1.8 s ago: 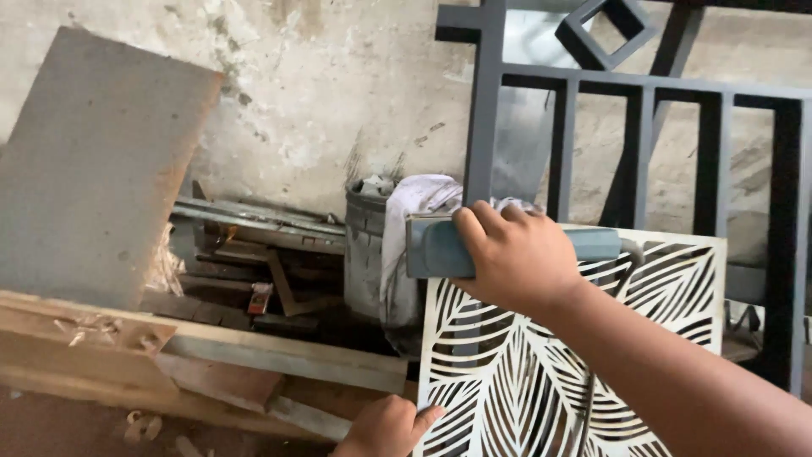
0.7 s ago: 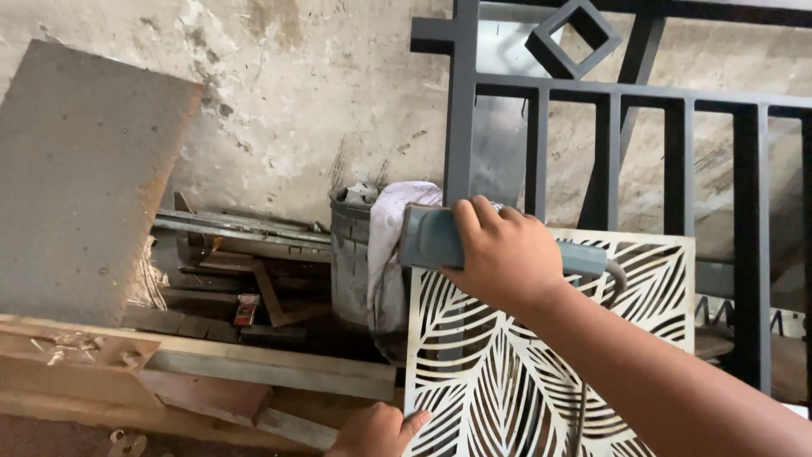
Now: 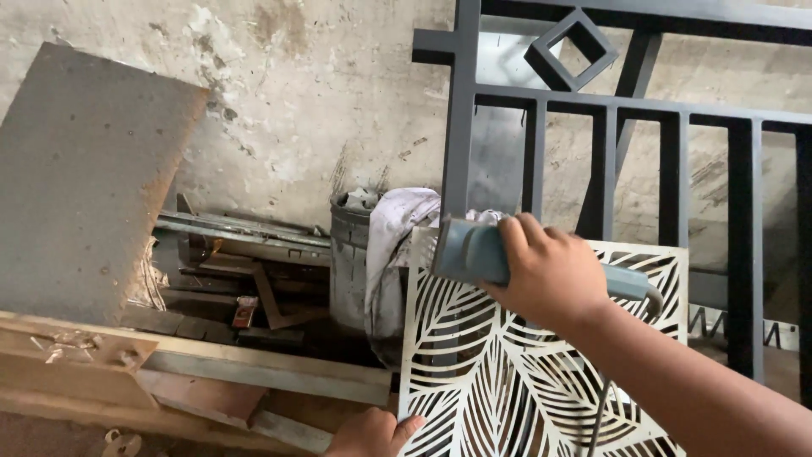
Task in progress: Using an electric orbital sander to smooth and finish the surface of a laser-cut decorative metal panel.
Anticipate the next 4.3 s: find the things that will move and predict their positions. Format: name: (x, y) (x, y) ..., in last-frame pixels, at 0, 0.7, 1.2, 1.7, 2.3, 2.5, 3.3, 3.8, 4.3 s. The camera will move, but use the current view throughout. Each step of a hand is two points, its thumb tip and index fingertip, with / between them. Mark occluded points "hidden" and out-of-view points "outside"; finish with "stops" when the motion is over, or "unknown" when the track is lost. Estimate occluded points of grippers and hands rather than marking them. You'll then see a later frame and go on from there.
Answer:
blue-gray electric orbital sander: (502, 258) (453, 234) (459, 250) (459, 256) (457, 248) (459, 240) (466, 248) (453, 250) (464, 243)
right hand: (476, 283)/(501, 233) (419, 263)/(444, 209) (431, 277)/(455, 224) (432, 283)/(454, 230) (429, 275)/(452, 220) (430, 268)/(461, 218) (438, 275)/(460, 222) (425, 279)/(448, 224) (431, 269)/(463, 218)

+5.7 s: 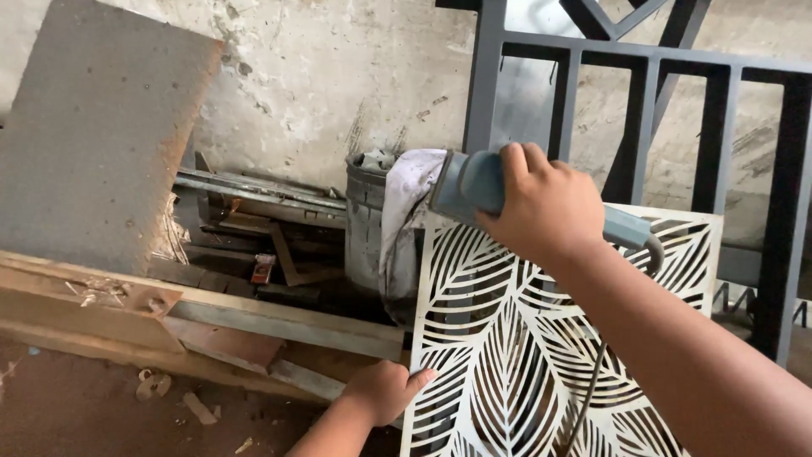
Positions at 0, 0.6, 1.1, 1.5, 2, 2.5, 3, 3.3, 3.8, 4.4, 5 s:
blue-gray electric orbital sander: (501, 194) (480, 191) (487, 194) (511, 214) (563, 212) (546, 222) (512, 238) (491, 257) (469, 286) (471, 298) (474, 301)
left hand: (432, 371)/(388, 395) (431, 373)/(387, 390) (432, 372)/(387, 391) (434, 369)/(387, 391) (433, 371)/(386, 400) (434, 369)/(385, 391) (436, 375)/(388, 400) (434, 415)/(376, 418) (437, 414)/(381, 407) (425, 408)/(364, 412) (455, 351)/(443, 287)
right hand: (471, 216)/(507, 166) (447, 216)/(475, 159) (456, 221)/(489, 165) (487, 240)/(514, 184) (543, 231)/(585, 187) (522, 244)/(560, 193) (493, 263)/(520, 215) (466, 288)/(485, 236) (447, 312)/(450, 264) (450, 329)/(452, 278) (454, 334)/(480, 281)

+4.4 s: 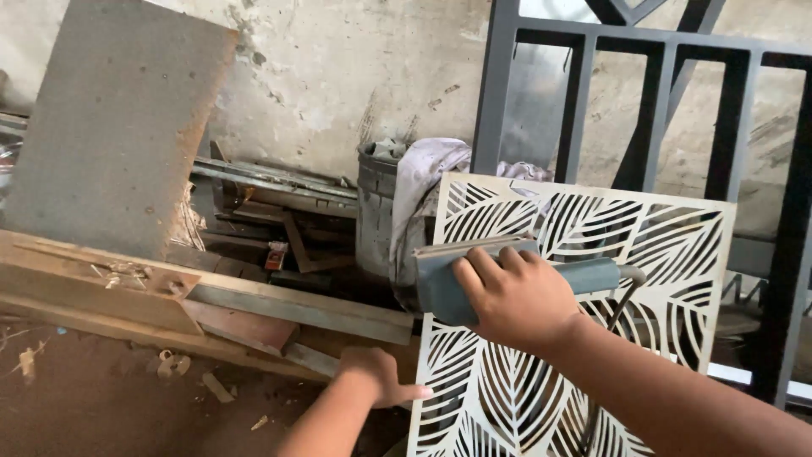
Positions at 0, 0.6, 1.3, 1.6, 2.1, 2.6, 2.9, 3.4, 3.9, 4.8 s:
blue-gray electric orbital sander: (482, 279) (484, 283) (441, 314) (441, 333) (449, 325) (418, 324) (418, 327) (445, 290) (423, 343) (423, 345)
left hand: (436, 386)/(377, 389) (466, 331)/(454, 269) (451, 331)/(456, 284) (426, 348)/(456, 298) unknown
right hand: (461, 309)/(464, 260) (464, 315)/(490, 263) (418, 342)/(458, 276) (409, 370)/(458, 302) (407, 350)/(467, 297) (391, 346)/(438, 307) (403, 364)/(410, 292) (440, 306)/(443, 255) (419, 370)/(427, 316) (421, 365)/(427, 324)

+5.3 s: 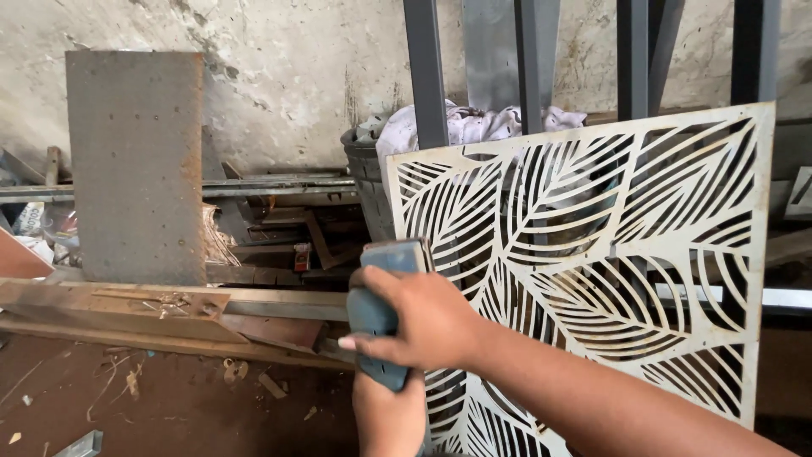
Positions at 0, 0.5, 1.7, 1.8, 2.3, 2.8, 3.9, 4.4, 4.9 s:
blue-gray electric orbital sander: (384, 314) (382, 304) (397, 333) (384, 306) (391, 334) (386, 343) (389, 304) (398, 333) (378, 212)
left hand: (416, 364)/(393, 344) (415, 365)/(390, 346) (421, 386)/(385, 362) (409, 363)/(386, 340) (422, 383)/(382, 356) (418, 401)/(395, 393) (437, 398)/(392, 380) (428, 389)/(386, 354) (405, 268)/(385, 239)
right hand: (346, 349)/(360, 296) (348, 338)/(357, 285) (362, 362)/(381, 319) (349, 335)/(368, 292) (353, 362)/(382, 320) (354, 366)/(381, 326) (355, 330)/(376, 286) (365, 360)/(383, 316) (337, 215)/(356, 167)

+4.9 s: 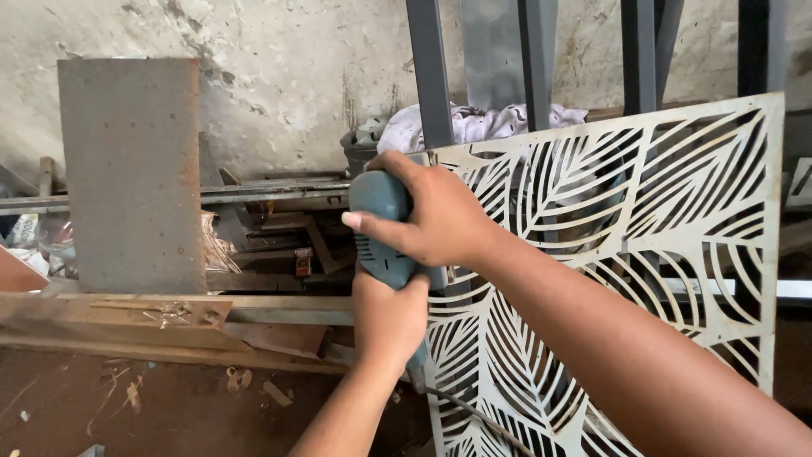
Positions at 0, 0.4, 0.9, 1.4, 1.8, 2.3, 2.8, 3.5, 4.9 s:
blue-gray electric orbital sander: (388, 217) (393, 191) (407, 262) (394, 207) (432, 322) (412, 228) (412, 297) (396, 288) (435, 328)
left hand: (416, 273)/(393, 244) (410, 245)/(406, 234) (433, 317)/(424, 312) (423, 265)/(407, 247) (459, 374)/(421, 338) (432, 289)/(411, 261) (443, 356)/(422, 333) (432, 348)/(410, 312) (464, 391)/(416, 333)
right hand: (350, 221)/(366, 172) (355, 189)/(373, 141) (373, 273)/(392, 229) (358, 211)/(377, 168) (404, 343)/(417, 293) (374, 233)/(391, 185) (382, 320)/(397, 279) (368, 311)/(378, 268) (406, 354)/(420, 305)

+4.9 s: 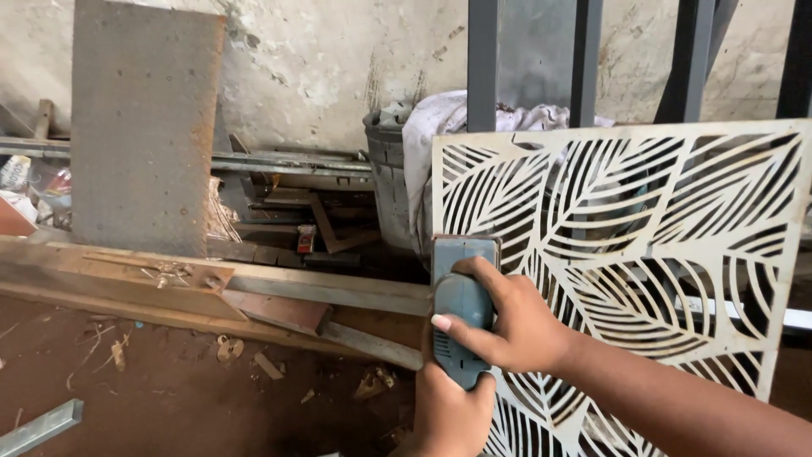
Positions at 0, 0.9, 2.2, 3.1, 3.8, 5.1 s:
blue-gray electric orbital sander: (462, 306) (454, 278) (491, 329) (551, 295) (520, 289) (563, 216)
left hand: (481, 371)/(436, 311) (472, 339)/(428, 279) (508, 393)/(452, 329) (564, 360)/(501, 288) (541, 353)/(481, 290) (583, 280)/(510, 209)
right hand: (439, 325)/(453, 281) (429, 285)/(445, 249) (471, 346)/(482, 301) (537, 303)/(546, 263) (504, 300)/(513, 258) (548, 210)/(551, 178)

